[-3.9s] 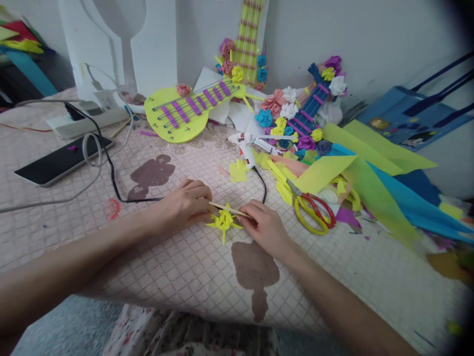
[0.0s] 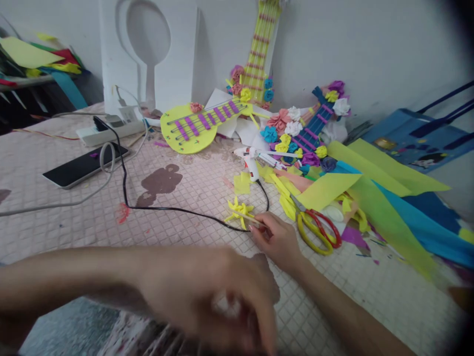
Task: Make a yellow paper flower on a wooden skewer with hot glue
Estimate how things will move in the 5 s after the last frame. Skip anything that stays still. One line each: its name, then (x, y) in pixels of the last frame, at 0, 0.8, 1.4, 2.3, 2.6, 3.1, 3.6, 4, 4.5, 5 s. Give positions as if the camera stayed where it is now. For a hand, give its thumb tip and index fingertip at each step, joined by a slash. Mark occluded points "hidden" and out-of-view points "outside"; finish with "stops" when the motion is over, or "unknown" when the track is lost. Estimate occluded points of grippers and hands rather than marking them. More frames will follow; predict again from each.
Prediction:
yellow paper flower: (240, 212) (239, 211) (237, 208) (242, 213) (241, 212) (241, 210) (242, 211) (240, 207) (238, 204) (235, 203)
wooden skewer: (253, 220) (242, 218) (242, 215) (245, 221) (245, 222) (244, 219) (245, 220) (244, 221) (241, 220) (236, 217)
left hand: (228, 344)/outside (226, 215)/(222, 217) (224, 209)/(223, 208) (235, 220)/(237, 219) (235, 220)/(235, 221) (233, 219)/(234, 219) (237, 218)/(237, 219) (237, 219)/(235, 220) (234, 218)/(231, 220) (230, 217)/(230, 218)
right hand: (253, 228)/(253, 225) (250, 229)/(251, 231) (249, 226)/(250, 221) (252, 225)/(253, 226) (252, 225)/(253, 228) (253, 224)/(253, 228) (252, 224)/(251, 226) (252, 224)/(251, 226) (244, 225)/(242, 222) (235, 219)/(239, 218)

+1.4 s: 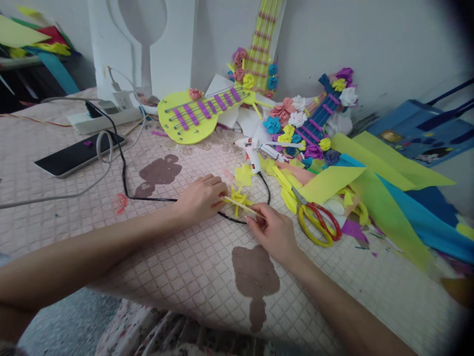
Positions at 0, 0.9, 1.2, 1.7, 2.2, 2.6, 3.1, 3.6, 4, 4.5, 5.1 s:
left hand: (225, 201)/(224, 199) (236, 211)/(238, 210) (236, 212)/(236, 212) (234, 211)/(235, 211) (238, 210)/(238, 211) (238, 210)/(236, 211) (235, 210)/(232, 212) stops
right hand: (250, 217)/(251, 213) (253, 216)/(254, 217) (253, 217)/(254, 219) (254, 215)/(254, 219) (253, 215)/(252, 218) (253, 216)/(252, 218) (245, 217)/(243, 213) (236, 211)/(240, 209) (235, 212)/(240, 210) stops

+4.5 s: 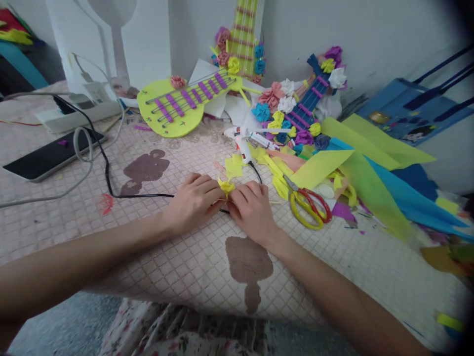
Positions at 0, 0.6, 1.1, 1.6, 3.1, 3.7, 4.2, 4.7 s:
yellow paper flower: (226, 187) (226, 189) (226, 190) (226, 192) (228, 196) stops
wooden skewer: (228, 201) (228, 202) (227, 205) (228, 207) (277, 216) (232, 211) stops
left hand: (225, 200)/(222, 202) (224, 202)/(220, 203) (222, 204)/(221, 204) (222, 204)/(220, 207) (224, 207)/(225, 210) stops
right hand: (230, 201)/(231, 204) (229, 204)/(231, 205) (229, 206)/(230, 207) (226, 210)/(232, 210) (231, 210)/(232, 212) (232, 213)/(232, 214) (239, 214)/(239, 215) (238, 214)/(240, 218)

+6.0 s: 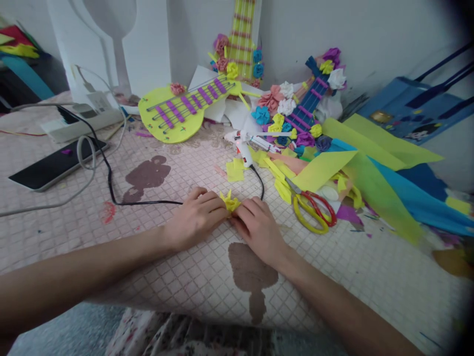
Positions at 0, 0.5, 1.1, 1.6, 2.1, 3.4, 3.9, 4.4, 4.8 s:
yellow paper flower: (230, 203) (231, 202) (231, 206) (230, 206) (225, 205) (199, 189) (197, 188) stops
wooden skewer: hidden (281, 228) (282, 230) (259, 224) (240, 220) (252, 177) stops
white hot glue gun: (241, 141) (241, 141) (241, 141) (241, 141) (241, 141) (246, 147) (242, 200) (225, 197) (222, 193)
left hand: (227, 215)/(227, 217) (229, 217)/(229, 215) (229, 216)/(226, 216) (226, 215)/(223, 215) (215, 212)/(215, 214) (187, 187)/(193, 193) (184, 189)/(192, 194) stops
right hand: (232, 219)/(236, 222) (232, 217)/(232, 220) (233, 218)/(234, 222) (234, 219)/(235, 224) (253, 225)/(251, 229) (240, 159)/(248, 179) (242, 216)/(247, 217) (229, 208)/(239, 216) (227, 208)/(236, 212)

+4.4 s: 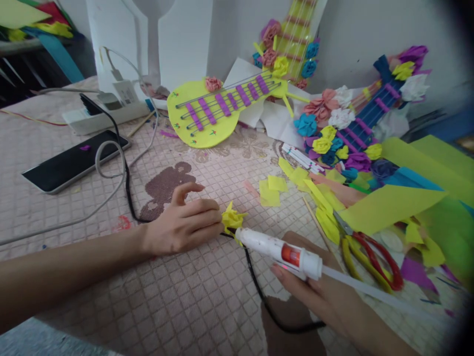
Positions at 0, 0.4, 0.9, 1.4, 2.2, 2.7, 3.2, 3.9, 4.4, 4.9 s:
white hot glue gun: (281, 254) (279, 251) (278, 249) (285, 250) (308, 190) (294, 164) (296, 165) stops
left hand: (216, 226)/(222, 229) (218, 224)/(224, 229) (218, 224)/(224, 229) (217, 222)/(224, 226) (221, 220)/(225, 224) (223, 215)/(225, 221) (226, 216)/(226, 220) (228, 218)/(225, 220) (228, 217)/(228, 217) (227, 217)/(226, 216)
right hand: (276, 262)/(290, 276) (275, 261)/(289, 272) (273, 258)/(283, 268) (279, 264)/(288, 271) (298, 207)/(300, 220) (284, 176)/(287, 175) (296, 182)/(305, 172) (236, 222)/(237, 209) (237, 221)/(238, 210) (236, 219)/(239, 206)

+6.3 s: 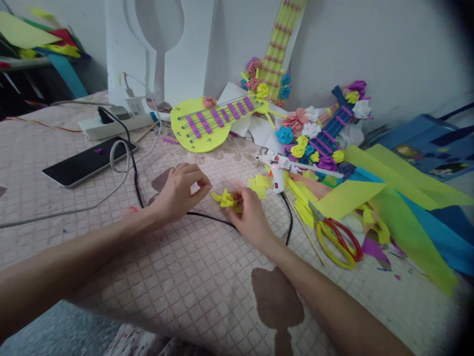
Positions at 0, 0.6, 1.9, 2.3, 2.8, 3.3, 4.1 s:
left hand: (210, 186)/(207, 192) (218, 201)/(217, 205) (207, 187)/(207, 170) (222, 207)/(225, 189) (220, 204)/(224, 191) (214, 203)/(219, 186) (217, 180)/(213, 179)
right hand: (229, 207)/(231, 197) (229, 208)/(231, 197) (231, 208)/(231, 198) (229, 208)/(231, 198) (229, 209)/(231, 198) (247, 201)/(247, 189) (301, 215)/(301, 215)

